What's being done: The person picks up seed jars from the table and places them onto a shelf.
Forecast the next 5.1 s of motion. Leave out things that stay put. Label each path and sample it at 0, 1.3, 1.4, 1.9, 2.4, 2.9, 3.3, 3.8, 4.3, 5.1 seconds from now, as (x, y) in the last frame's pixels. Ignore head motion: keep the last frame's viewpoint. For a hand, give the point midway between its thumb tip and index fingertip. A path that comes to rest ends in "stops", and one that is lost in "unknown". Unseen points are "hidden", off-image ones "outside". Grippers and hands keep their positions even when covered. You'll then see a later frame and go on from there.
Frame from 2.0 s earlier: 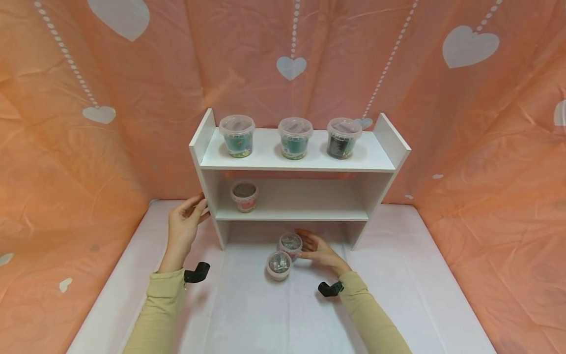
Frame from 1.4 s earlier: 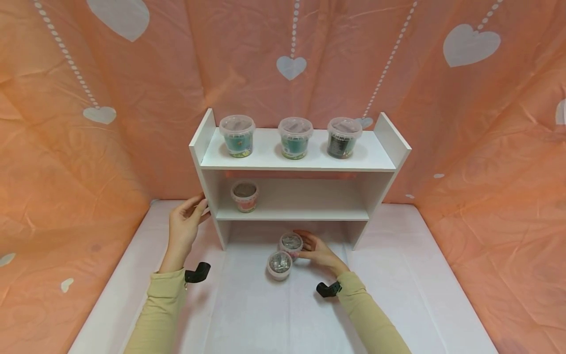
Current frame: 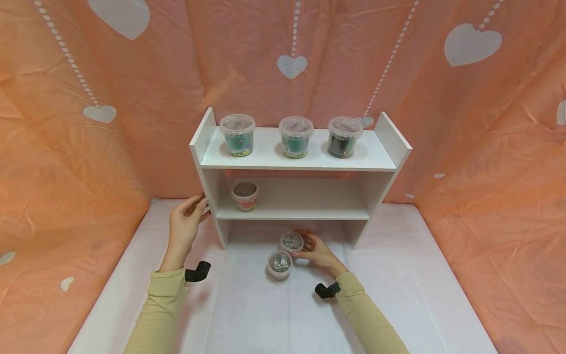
small clear seed jar with pink label: (292, 244) (303, 249) (304, 248) (309, 248) (312, 247) (314, 247) (315, 246) (313, 245) (311, 242) (310, 220)
right hand: (290, 244) (302, 248) (304, 248) (308, 248) (310, 246) (312, 246) (314, 245) (312, 244) (311, 241) (310, 218)

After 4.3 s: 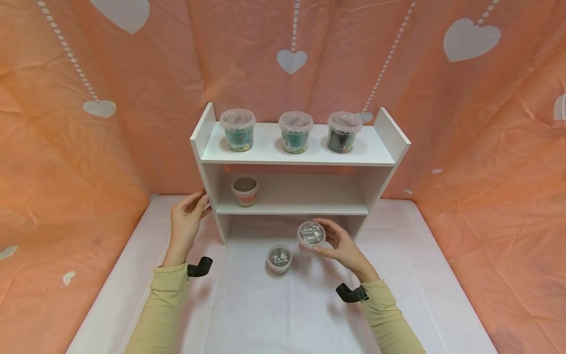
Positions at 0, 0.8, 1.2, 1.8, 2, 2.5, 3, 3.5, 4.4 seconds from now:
small clear seed jar with pink label: (310, 237) (309, 215) (307, 206) (304, 195) (302, 194) (300, 192) (297, 190) stops
right hand: (311, 236) (309, 214) (306, 204) (304, 192) (303, 191) (301, 189) (299, 186) (298, 185) (313, 195)

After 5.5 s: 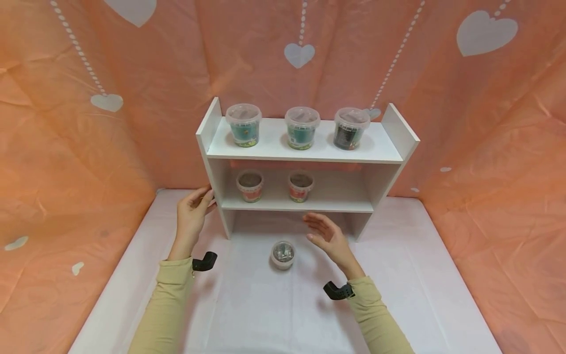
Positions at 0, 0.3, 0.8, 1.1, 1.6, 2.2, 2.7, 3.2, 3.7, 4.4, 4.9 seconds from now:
right hand: (304, 226) (299, 232) (290, 243) (288, 243) (286, 246) (285, 247) (285, 248) (284, 250) (282, 251) (281, 254) (284, 250)

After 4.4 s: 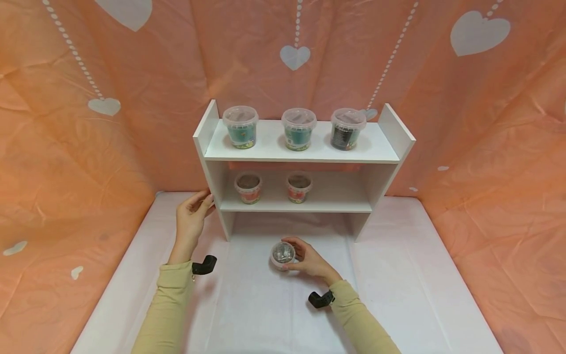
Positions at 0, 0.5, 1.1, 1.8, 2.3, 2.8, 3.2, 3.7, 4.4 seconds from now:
small clear seed jar with pink label: (283, 256) (287, 253) (298, 250) (308, 241) (313, 236) (324, 227) (329, 216) (333, 205) (337, 190)
right hand: (279, 255) (283, 251) (293, 248) (304, 241) (311, 235) (320, 223) (326, 213) (331, 201) (334, 184)

